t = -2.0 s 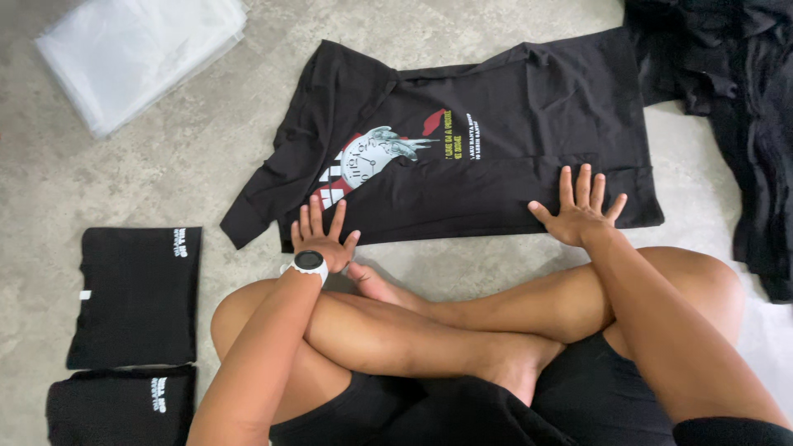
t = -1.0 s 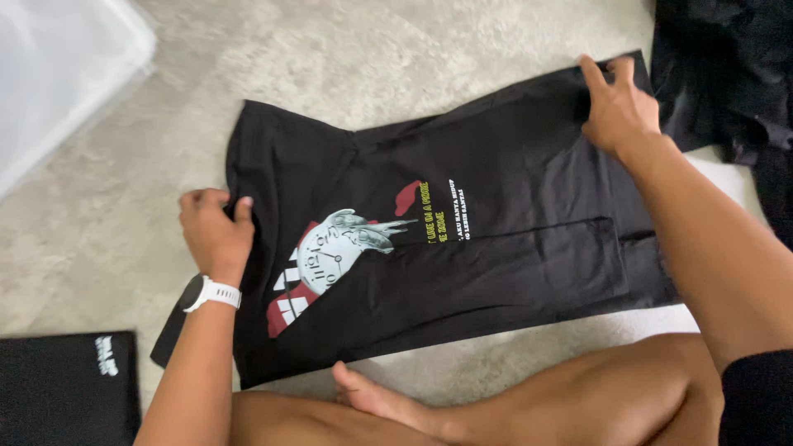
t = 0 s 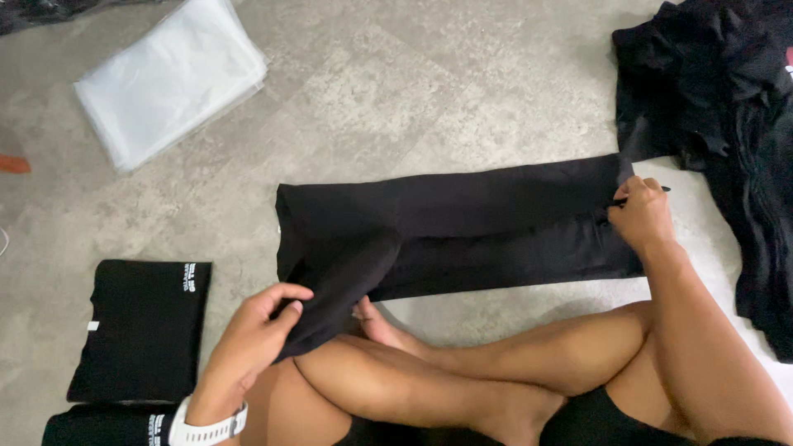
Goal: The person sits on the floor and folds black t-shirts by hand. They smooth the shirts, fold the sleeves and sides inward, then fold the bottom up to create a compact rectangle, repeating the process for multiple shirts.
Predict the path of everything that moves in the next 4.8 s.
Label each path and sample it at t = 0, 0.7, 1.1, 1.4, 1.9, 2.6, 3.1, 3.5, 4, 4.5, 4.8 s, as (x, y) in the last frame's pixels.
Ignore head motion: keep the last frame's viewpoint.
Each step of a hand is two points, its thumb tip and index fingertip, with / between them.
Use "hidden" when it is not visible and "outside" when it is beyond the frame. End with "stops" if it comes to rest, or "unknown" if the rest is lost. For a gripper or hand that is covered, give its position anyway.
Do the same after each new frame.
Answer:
black long-sleeved t-shirt with clock print: (458, 232) (452, 237) (464, 242) (464, 233) (464, 227) (459, 219) (456, 216) (455, 211) (430, 221) (432, 217) (434, 214)
left hand: (299, 305)/(314, 295) (287, 205)/(277, 233) (293, 201)/(296, 215) (294, 186)/(285, 203) (291, 182)/(287, 195) (302, 182)/(298, 196) (297, 176)/(283, 189) (289, 229)/(277, 232) (295, 251)/(295, 255) (292, 241)/(288, 234) (306, 265)/(299, 260)
right hand: (620, 209)/(618, 199) (623, 198)/(637, 191) (618, 169)/(641, 171) (628, 168)/(646, 173) (636, 157)/(648, 165) (622, 158)/(641, 161) (632, 148)/(637, 156) (508, 193)/(511, 191) (297, 287)/(292, 231) (459, 226)/(476, 220) (422, 207)/(426, 184)

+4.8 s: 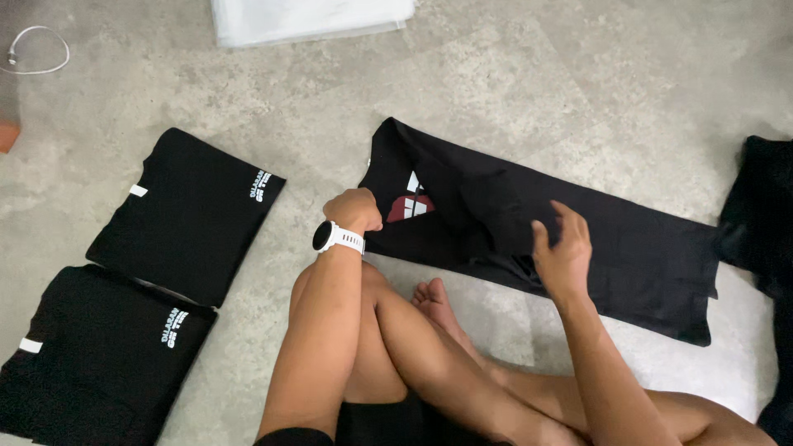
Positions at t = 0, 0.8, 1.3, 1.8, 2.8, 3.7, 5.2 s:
black long-sleeved t-shirt with clock print: (527, 233) (540, 235) (536, 228) (538, 227) (549, 231) (560, 231) (586, 233)
left hand: (376, 226)/(368, 217) (381, 214)/(378, 209) (366, 213)/(364, 212) (350, 213)/(333, 211) (455, 191)/(475, 159) (464, 199)/(459, 193) (497, 243)/(504, 248)
right hand: (534, 224)/(550, 205) (448, 222)/(432, 204) (445, 213)/(448, 204) (432, 266)/(430, 231) (500, 217)/(516, 206) (742, 212)/(762, 189) (767, 293)/(748, 274)

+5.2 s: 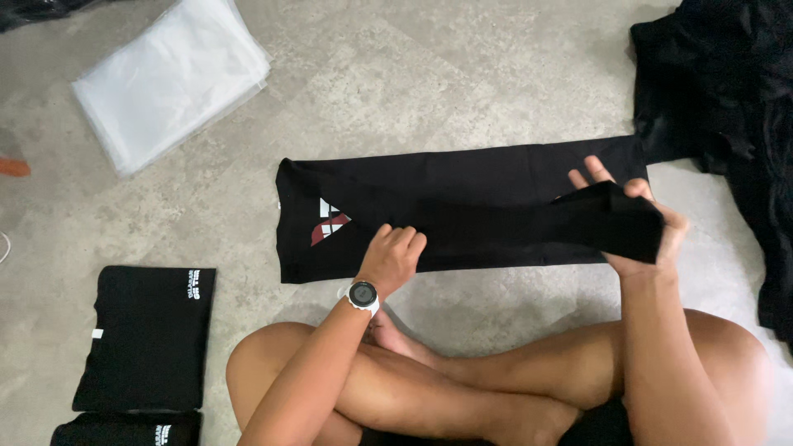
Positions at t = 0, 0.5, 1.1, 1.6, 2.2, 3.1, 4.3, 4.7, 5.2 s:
black long-sleeved t-shirt with clock print: (468, 211) (466, 212) (462, 206) (468, 210) (455, 213) (445, 221) (457, 212) stops
left hand: (407, 249)/(413, 252) (354, 194)/(350, 185) (333, 184)/(323, 198) (331, 181)/(327, 187) (403, 253)/(403, 248) (389, 233)/(364, 230) (318, 215)/(317, 220) (315, 230)/(311, 219) (324, 242)/(319, 241)
right hand: (641, 202)/(618, 190) (563, 214)/(597, 220) (573, 217)/(588, 222) (593, 192)/(598, 206) (604, 168)/(606, 181) (535, 113)/(533, 105) (554, 209)/(556, 213) (560, 213)/(575, 198) (595, 214)/(607, 198)

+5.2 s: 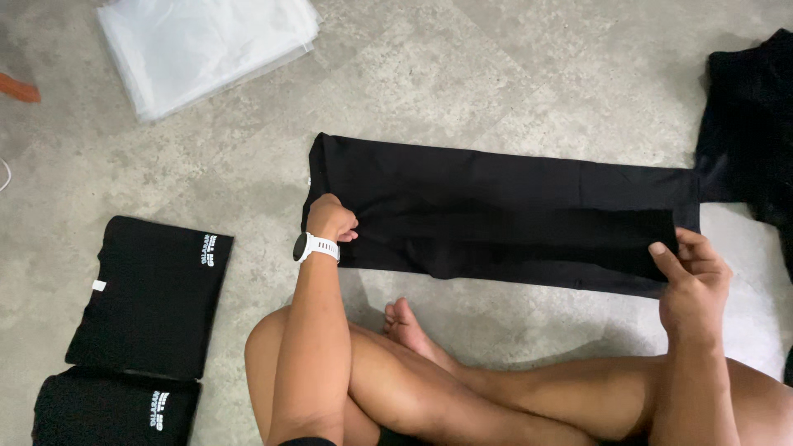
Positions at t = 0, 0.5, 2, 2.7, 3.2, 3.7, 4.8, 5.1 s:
black long-sleeved t-shirt with clock print: (502, 218) (502, 218) (497, 219) (505, 220) (505, 220) (492, 229) (509, 225) (516, 254)
left hand: (353, 226)/(347, 224) (380, 231)/(383, 209) (340, 172)/(344, 156) (342, 149)/(321, 144) (337, 141)/(326, 152) (375, 156)/(352, 177) (412, 217)/(389, 180) (402, 251)/(390, 208)
right hand: (653, 247)/(669, 232) (632, 239)/(639, 227) (682, 233)/(698, 229) (693, 235)/(707, 231) (687, 230)/(699, 229) (685, 220)/(695, 219) (687, 242)/(705, 242) (700, 265)/(737, 263)

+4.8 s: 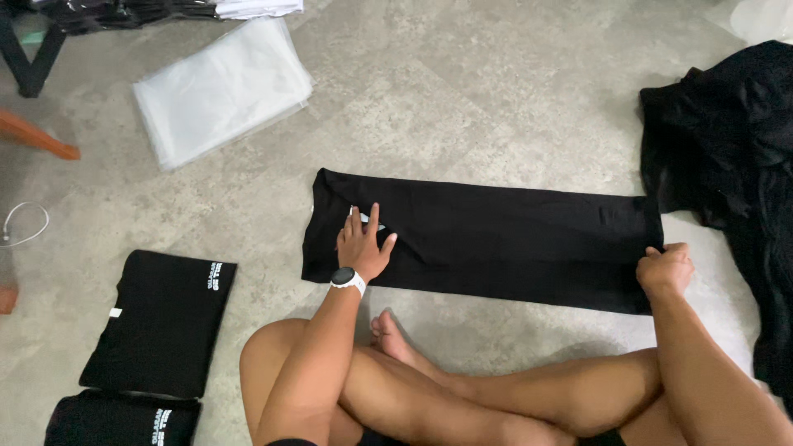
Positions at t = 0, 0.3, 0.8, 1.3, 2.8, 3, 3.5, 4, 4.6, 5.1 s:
black long-sleeved t-shirt with clock print: (483, 242) (492, 268) (495, 273) (499, 266) (474, 262) (463, 270) (433, 276) (426, 279) (453, 258) (475, 262)
left hand: (393, 237)/(373, 205) (386, 267)/(375, 231) (336, 205)/(332, 216) (333, 191)/(331, 199) (429, 261)/(420, 257) (422, 255)/(414, 249) (403, 249)/(379, 234) (390, 284)/(376, 222) (380, 209)/(378, 206) (377, 211)/(374, 202)
right hand: (649, 250)/(665, 249) (661, 270)/(695, 266) (662, 230)/(676, 238) (676, 227)/(684, 233) (645, 228)/(641, 223) (584, 186)/(608, 186) (400, 183)/(408, 158) (404, 204)/(379, 176) (452, 179)/(457, 142) (418, 215)/(435, 205)

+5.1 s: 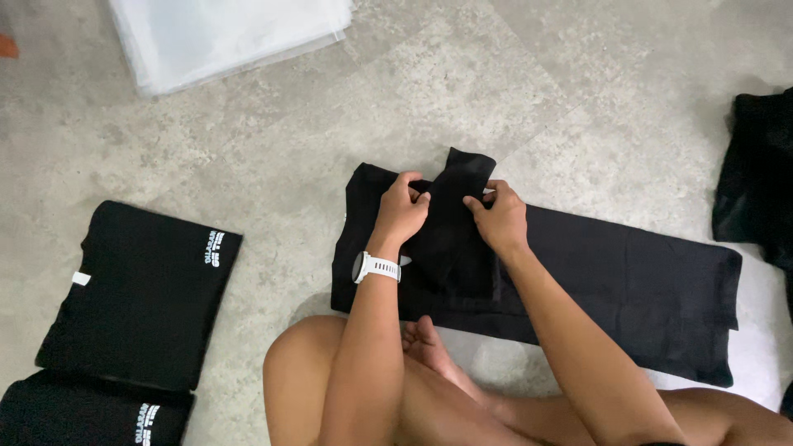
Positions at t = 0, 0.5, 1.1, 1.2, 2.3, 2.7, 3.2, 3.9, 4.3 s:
black long-sleeved t-shirt with clock print: (530, 273) (533, 275) (535, 271) (533, 273) (533, 274) (545, 278) (555, 282) (553, 279) (546, 282)
left hand: (427, 196)/(420, 182) (412, 192)/(417, 189) (419, 198)/(404, 186) (417, 197)/(402, 191) (425, 190)/(406, 168) (482, 258)/(462, 253) (464, 261)/(434, 258) (425, 207)/(400, 209) (416, 201)/(402, 190)
right hand: (465, 203)/(485, 193) (468, 182)/(499, 174) (463, 161)/(486, 138) (461, 156)/(485, 126) (488, 223)/(508, 206) (490, 226)/(505, 221) (483, 193)/(501, 187) (447, 219)/(473, 183) (439, 273)/(454, 239)

